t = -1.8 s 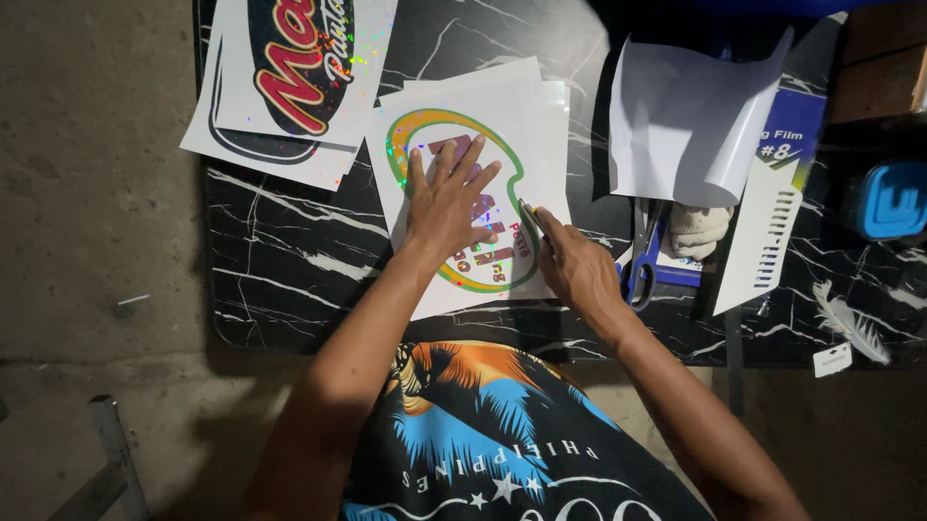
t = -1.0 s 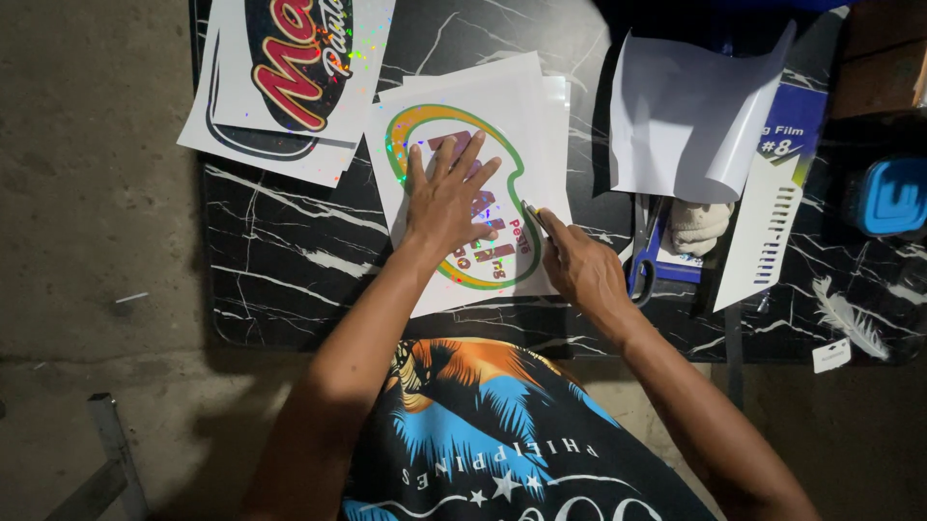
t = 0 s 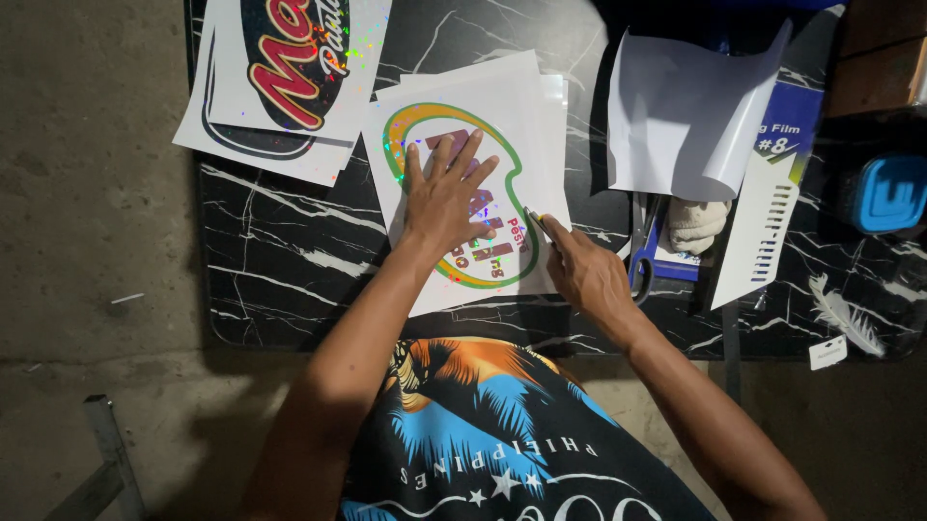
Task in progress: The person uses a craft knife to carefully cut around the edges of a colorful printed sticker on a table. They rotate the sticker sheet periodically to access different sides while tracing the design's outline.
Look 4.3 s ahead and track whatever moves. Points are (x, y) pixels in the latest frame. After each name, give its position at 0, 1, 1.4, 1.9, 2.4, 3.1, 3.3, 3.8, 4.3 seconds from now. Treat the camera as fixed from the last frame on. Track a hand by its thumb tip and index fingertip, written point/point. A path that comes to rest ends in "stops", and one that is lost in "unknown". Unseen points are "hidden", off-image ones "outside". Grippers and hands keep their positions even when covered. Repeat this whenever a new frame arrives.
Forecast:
craft knife: (536, 219) (539, 224) (540, 226) (542, 228) (544, 233) (547, 239) stops
right hand: (554, 256)/(547, 217) (559, 259)/(552, 224) (562, 263)/(553, 227) (562, 267)/(555, 229) (562, 270)/(556, 232) (561, 275)/(560, 239) (560, 276)/(561, 241) (557, 283)/(559, 244) (552, 286)/(559, 249)

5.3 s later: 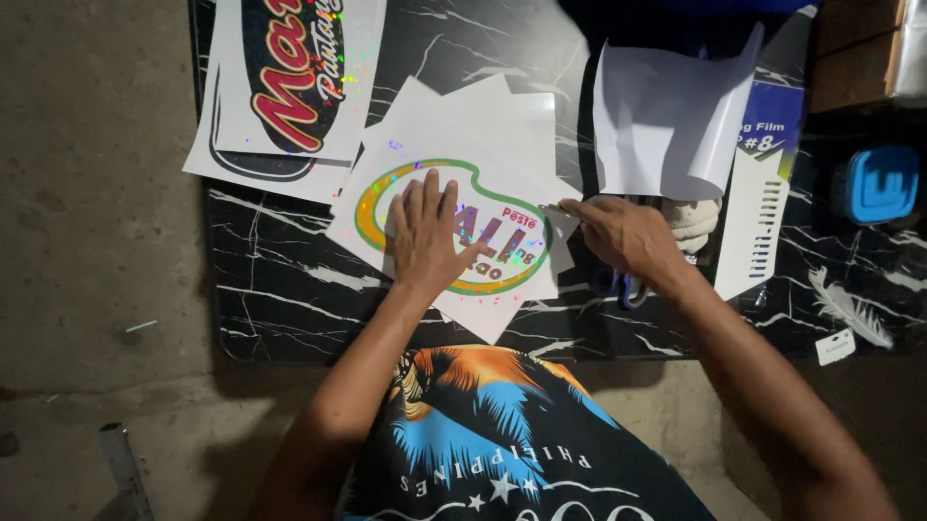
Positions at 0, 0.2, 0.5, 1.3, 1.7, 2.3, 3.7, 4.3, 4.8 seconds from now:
craft knife: (556, 207) (548, 196) (530, 188) (533, 187) (534, 189) (534, 190) (541, 194) (544, 198) (547, 203)
left hand: (483, 248)/(451, 181) (469, 254)/(438, 192) (476, 257)/(469, 189) (494, 264)/(489, 180) stops
right hand: (588, 228)/(564, 200) (581, 211)/(556, 186) (563, 200)/(533, 179) (566, 210)/(537, 178) (567, 213)/(538, 181) (567, 213)/(542, 181) (565, 219)/(549, 189) (570, 229)/(554, 195) (571, 237)/(557, 199)

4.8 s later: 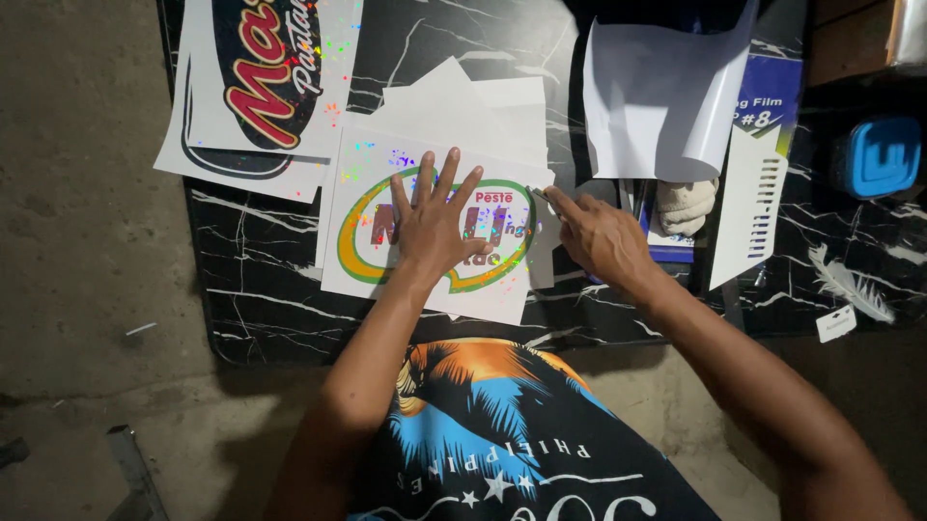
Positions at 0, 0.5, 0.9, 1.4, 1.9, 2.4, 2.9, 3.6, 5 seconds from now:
craft knife: (540, 194) (543, 197) (544, 201) (545, 206) (546, 210) (544, 202) (529, 152) (524, 149) (531, 160)
left hand: (485, 252)/(480, 169) (486, 252)/(480, 169) (485, 253)/(479, 170) (485, 253)/(479, 170) (486, 252)/(480, 169) (492, 249)/(470, 169) (488, 232)/(472, 160) (499, 247)/(496, 161) unknown
right hand: (565, 228)/(550, 190) (565, 231)/(553, 194) (563, 236)/(554, 198) (560, 242)/(557, 206) (558, 249)/(557, 211) (560, 237)/(555, 201) (558, 171)/(538, 142) (552, 176)/(532, 142) (553, 193)/(543, 157)

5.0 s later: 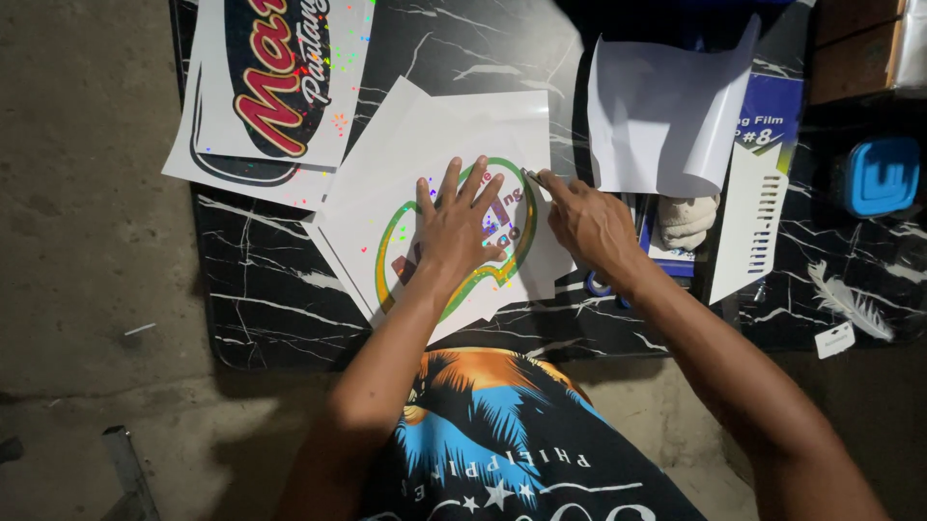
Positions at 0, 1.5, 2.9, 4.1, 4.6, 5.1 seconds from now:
craft knife: (533, 177) (537, 187) (543, 203) (540, 191) (514, 147) (505, 141)
right hand: (554, 208)/(544, 173) (555, 222)/(547, 186) (556, 240)/(553, 202) (557, 225)/(552, 189) (543, 168)/(523, 137) (536, 166)/(511, 135)

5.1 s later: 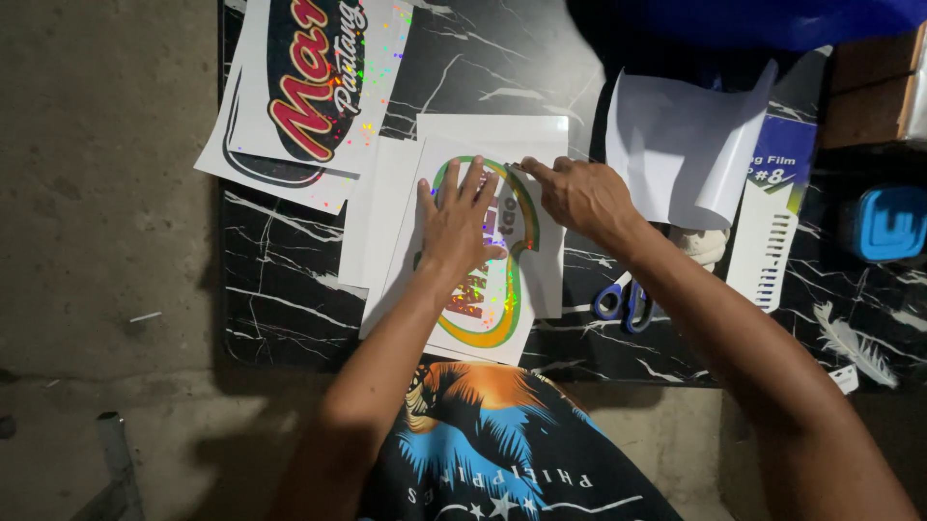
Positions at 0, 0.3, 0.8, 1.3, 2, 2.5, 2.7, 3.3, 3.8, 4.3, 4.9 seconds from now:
craft knife: (520, 166) (519, 168) (518, 171) (523, 173) (529, 179) (532, 183) (533, 186) (537, 194) (542, 202) (545, 208) (547, 217)
right hand: (548, 193)/(526, 162) (545, 194)/(526, 161) (545, 201)/(528, 165) (548, 207)/(533, 167) (552, 212)/(540, 173) (553, 217)/(542, 179) (554, 220)/(545, 181) (558, 227)/(549, 190) (557, 237)/(551, 200) (557, 244)/(555, 207) (557, 253)/(558, 217)

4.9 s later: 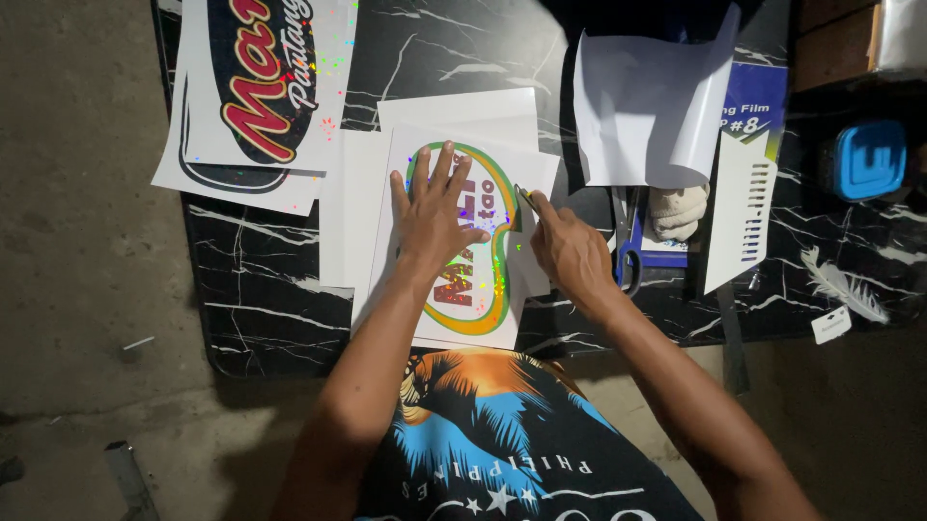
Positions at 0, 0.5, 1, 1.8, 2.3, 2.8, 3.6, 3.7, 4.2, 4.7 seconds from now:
craft knife: (526, 195) (524, 191) (521, 185) (522, 191) (525, 198) (525, 204) (528, 214) (529, 217) (531, 226) (531, 232)
left hand: (484, 243)/(466, 157) (489, 237)/(459, 156) (505, 227)/(487, 169) (506, 226)/(488, 169) (506, 224)/(487, 168) stops
right hand: (539, 231)/(536, 194) (542, 221)/(536, 186) (540, 219)/(531, 181) (540, 227)/(533, 188) (540, 234)/(537, 197) (536, 239)/(536, 204) (535, 253)/(540, 215) (536, 256)/(542, 216) (535, 265)/(542, 226) (535, 270)/(543, 231)

